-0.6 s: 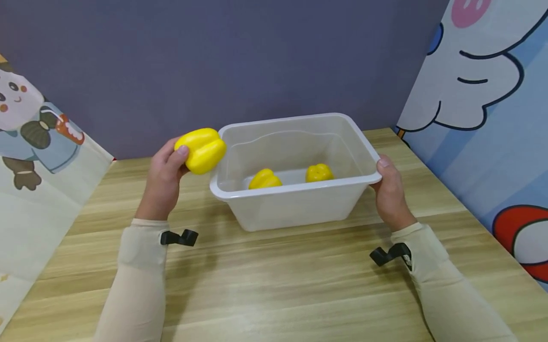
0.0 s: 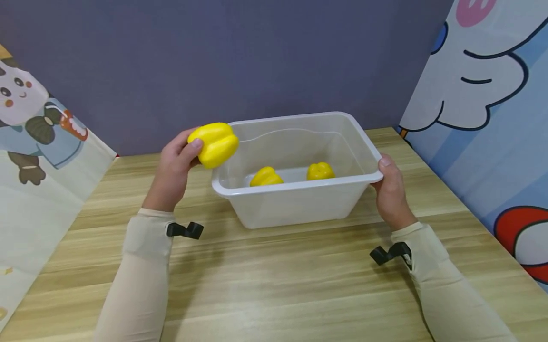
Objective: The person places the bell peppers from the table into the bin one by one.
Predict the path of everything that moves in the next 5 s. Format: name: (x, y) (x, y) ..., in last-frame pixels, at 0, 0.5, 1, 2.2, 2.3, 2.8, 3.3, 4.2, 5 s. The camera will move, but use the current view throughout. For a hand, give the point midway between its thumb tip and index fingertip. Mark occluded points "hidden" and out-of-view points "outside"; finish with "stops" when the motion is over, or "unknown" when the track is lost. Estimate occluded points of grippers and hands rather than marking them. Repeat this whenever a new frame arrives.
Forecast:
yellow bell pepper: (214, 144) (223, 144) (231, 145) (252, 150) (252, 148) (256, 143) (259, 139) (269, 133) (279, 129)
left hand: (205, 134) (216, 131) (226, 132) (254, 141) (254, 140) (258, 134) (262, 132) (274, 124) (283, 119)

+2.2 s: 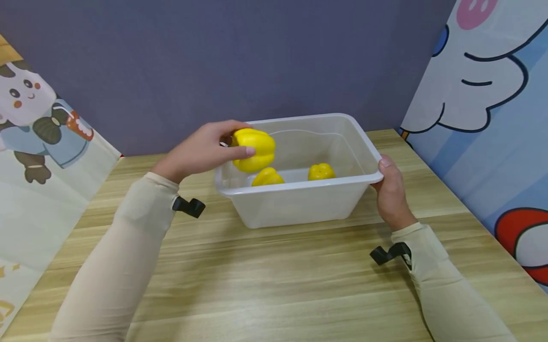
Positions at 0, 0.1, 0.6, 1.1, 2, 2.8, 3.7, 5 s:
yellow bell pepper: (253, 150) (254, 148) (258, 143) (261, 140) (274, 133) (283, 130) (291, 134) (293, 141)
left hand: (255, 141) (256, 141) (260, 135) (264, 132) (276, 125) (285, 121) (293, 126) (296, 135)

